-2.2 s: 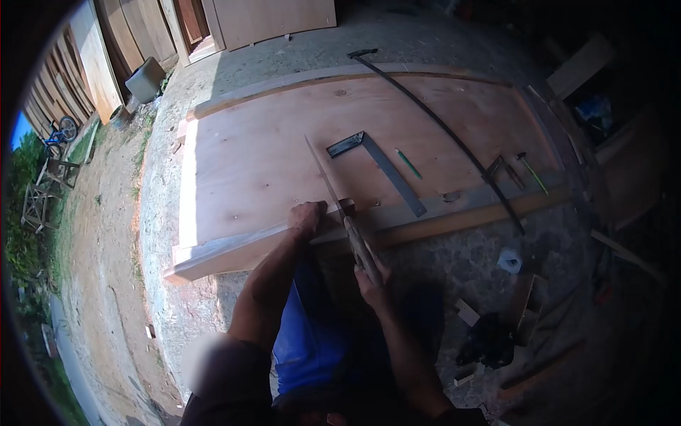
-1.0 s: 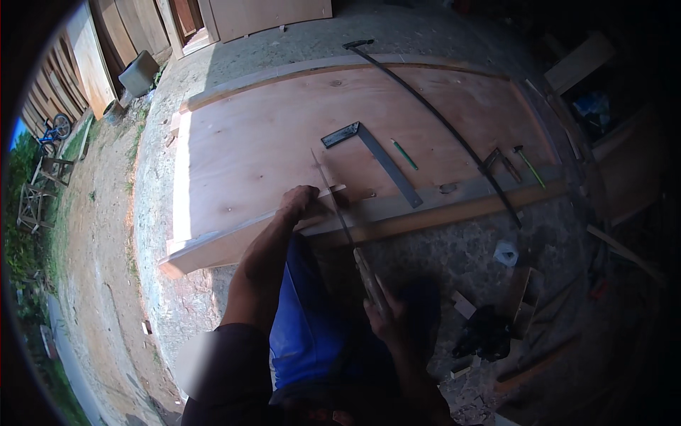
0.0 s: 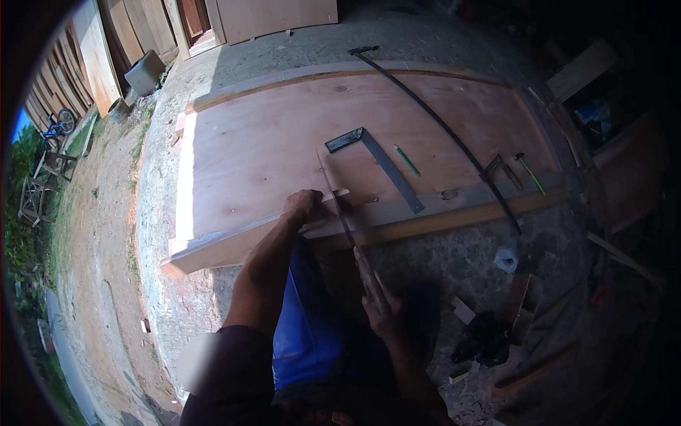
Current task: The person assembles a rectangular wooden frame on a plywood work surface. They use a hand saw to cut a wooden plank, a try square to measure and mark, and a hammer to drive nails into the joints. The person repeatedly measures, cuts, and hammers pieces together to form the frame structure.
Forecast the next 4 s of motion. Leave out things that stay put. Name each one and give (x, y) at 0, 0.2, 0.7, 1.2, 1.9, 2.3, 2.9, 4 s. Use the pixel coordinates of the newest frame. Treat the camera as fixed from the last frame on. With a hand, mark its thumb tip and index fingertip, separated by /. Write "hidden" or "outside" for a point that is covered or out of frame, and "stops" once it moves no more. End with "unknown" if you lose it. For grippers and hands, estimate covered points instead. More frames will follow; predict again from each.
hand saw: (351, 239) (366, 270) (366, 276) (367, 273) (348, 209) (347, 214) (373, 277) (358, 253)
right hand: (367, 298)/(375, 273) (380, 339)/(386, 314) (387, 349)/(391, 328) (387, 341)/(391, 315) (362, 267)/(367, 244) (365, 278)/(371, 254) (397, 350)/(403, 324) (380, 318)/(382, 295)

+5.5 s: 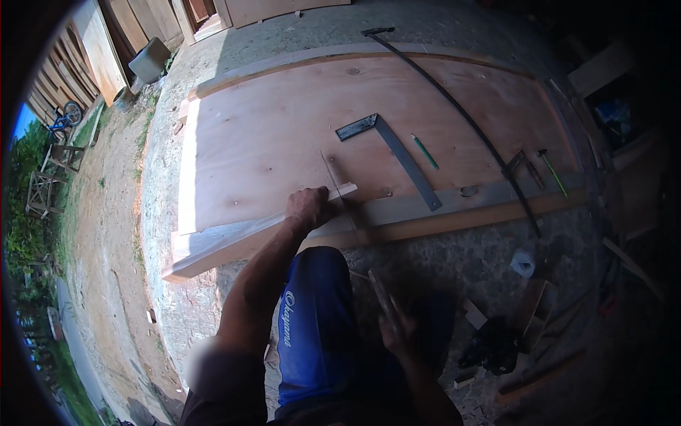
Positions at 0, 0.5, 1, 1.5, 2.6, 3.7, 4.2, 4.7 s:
hand saw: (361, 243) (353, 230) (352, 220) (371, 200) (451, 168) stops
wooden plank: (255, 237) (254, 239) (255, 241) (242, 239) (264, 230) (245, 229) (247, 233) (222, 214)
green pencil: (426, 151) (426, 151) (426, 151) (426, 151) (426, 151) (418, 149) (417, 157) (349, 148)
left hand: (335, 209)/(322, 203) (336, 212)/(320, 205) (340, 212)/(322, 206) (332, 211)/(318, 197) (281, 233)/(258, 206) (231, 266)/(220, 234) (236, 266)/(222, 235) (224, 230)/(203, 222)
right hand: (381, 311)/(385, 285) (372, 295)/(378, 269) (369, 290)/(375, 265) (387, 287)/(396, 268) (349, 199)/(354, 174) (416, 168)/(418, 156) (418, 176)/(421, 164) (355, 181)/(351, 164)

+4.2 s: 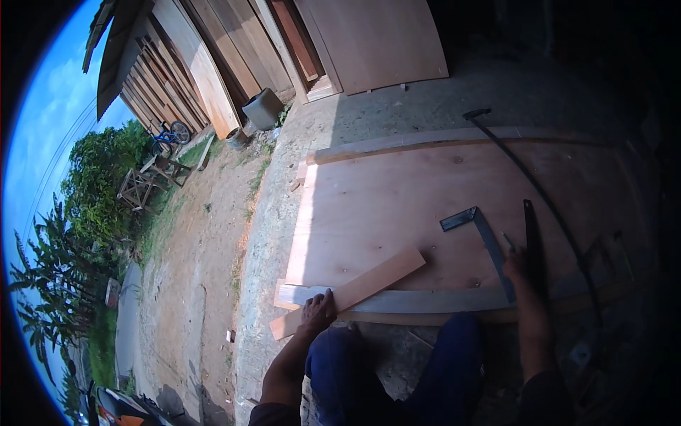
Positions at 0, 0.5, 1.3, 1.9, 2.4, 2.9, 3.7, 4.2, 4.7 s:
wooden plank: (349, 292) (330, 270) (327, 233) (329, 232) (321, 226) (315, 222) (307, 213) (319, 221) (317, 220)
green pencil: (510, 244) (452, 238) (409, 237) (322, 212) (320, 205) (316, 203) (318, 166) stops
left hand: (334, 319)/(328, 290) (331, 287)/(313, 275) (281, 262)/(270, 262) (287, 250)/(275, 249) stops
right hand: (509, 262)/(513, 249) (453, 266)/(452, 250) (413, 259)/(414, 249) (308, 241)/(333, 218) (305, 235)/(329, 215) (303, 232)/(328, 212) (318, 169)/(326, 166) (328, 165)/(332, 163) (327, 167)/(329, 165)

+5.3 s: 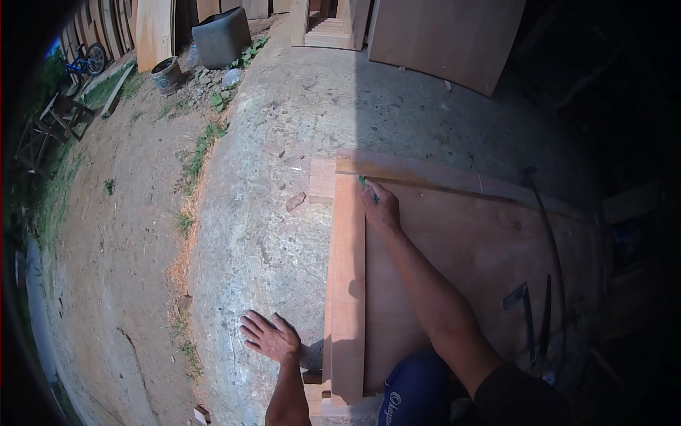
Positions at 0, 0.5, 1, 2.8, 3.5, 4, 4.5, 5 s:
wooden plank: (348, 288) (339, 290) (334, 285) (326, 285) (329, 284) (327, 284) (322, 288) (322, 288)
green pencil: (368, 189) (360, 231) (353, 226) (349, 238) (350, 187) (345, 187) (447, 263) (468, 356)
right hand: (367, 189)/(366, 181) (321, 265)/(352, 231) (316, 256)/(347, 224) (312, 254)/(351, 227) (347, 193)/(351, 183) (347, 192)/(351, 183) (440, 281)/(442, 267) (450, 371)/(462, 355)

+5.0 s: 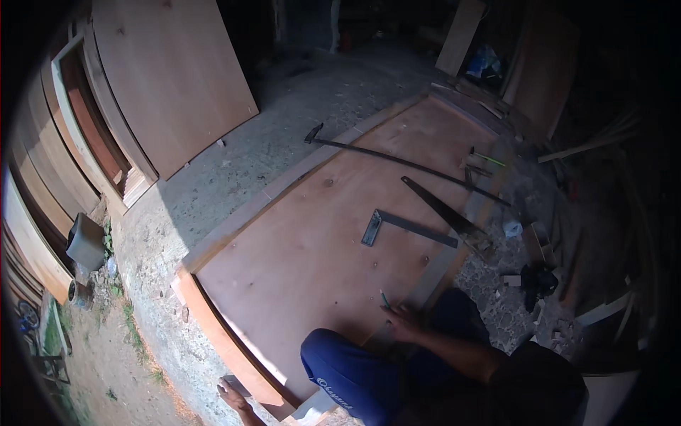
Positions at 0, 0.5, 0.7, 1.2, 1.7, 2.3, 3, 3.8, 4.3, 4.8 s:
hand saw: (452, 218) (452, 218) (452, 218) (452, 218) (452, 218) (452, 218) (438, 223) (426, 228) (375, 317) (382, 353)
wooden plank: (232, 349) (229, 339) (264, 287) (427, 155) (421, 196) (421, 241) (392, 137) (342, 401) outside outside
green pencil: (385, 301) (373, 301) (371, 303) (365, 309) stops
left hand: (219, 378)/(214, 385) (254, 367)/(217, 363) (282, 357)/(231, 334) (407, 219)/(365, 177) (448, 146)/(428, 136) (397, 208)/(369, 206) (430, 121)/(398, 115) (351, 397)/(322, 396) (352, 386)/(327, 392) (359, 383)/(333, 382)
right hand: (385, 324)/(380, 305) (370, 306)/(366, 287) (343, 288)/(341, 268) (416, 195)/(405, 178) (421, 234)/(406, 214) (427, 250)/(425, 225) (463, 264)/(464, 237) (472, 262)/(460, 234) (449, 323)/(432, 307) (450, 350)/(430, 340)

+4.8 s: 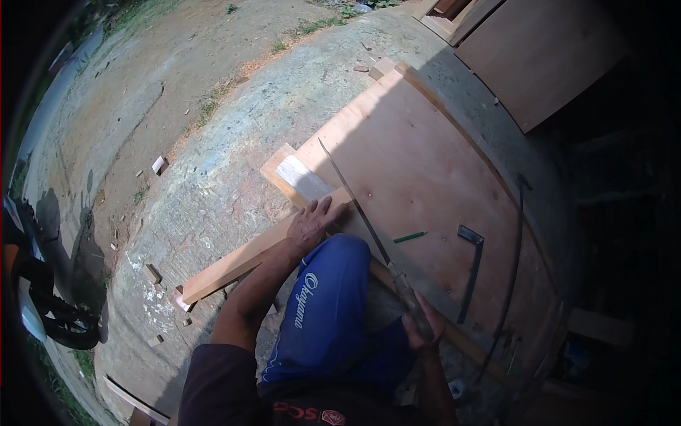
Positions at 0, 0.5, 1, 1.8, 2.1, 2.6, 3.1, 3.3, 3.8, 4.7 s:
hand saw: (381, 250) (368, 243) (371, 234) (384, 259) (382, 250) (397, 275) (404, 273) (382, 238) (376, 238) (381, 234)
wooden plank: (261, 252) (258, 248) (256, 241) (253, 243) (245, 249) (254, 248) (254, 254) (253, 249) (261, 250) (261, 251)
left hand: (334, 233)/(341, 202) (328, 226)/(338, 198) (322, 211)/(333, 187) (322, 206)/(331, 184) (322, 199)/(326, 177) (324, 208)/(329, 182) (328, 216)/(332, 185) (324, 212)/(329, 183) (331, 207)/(322, 200) (337, 212)/(328, 205)
right hand: (404, 317)/(417, 292) (397, 318)/(407, 295) (395, 300)/(406, 273) (412, 329)/(422, 303) (411, 319)/(421, 292) (427, 345)/(439, 318) (430, 334)/(440, 306) (403, 301)/(412, 272) (402, 300)/(412, 270) (405, 291)/(414, 261)

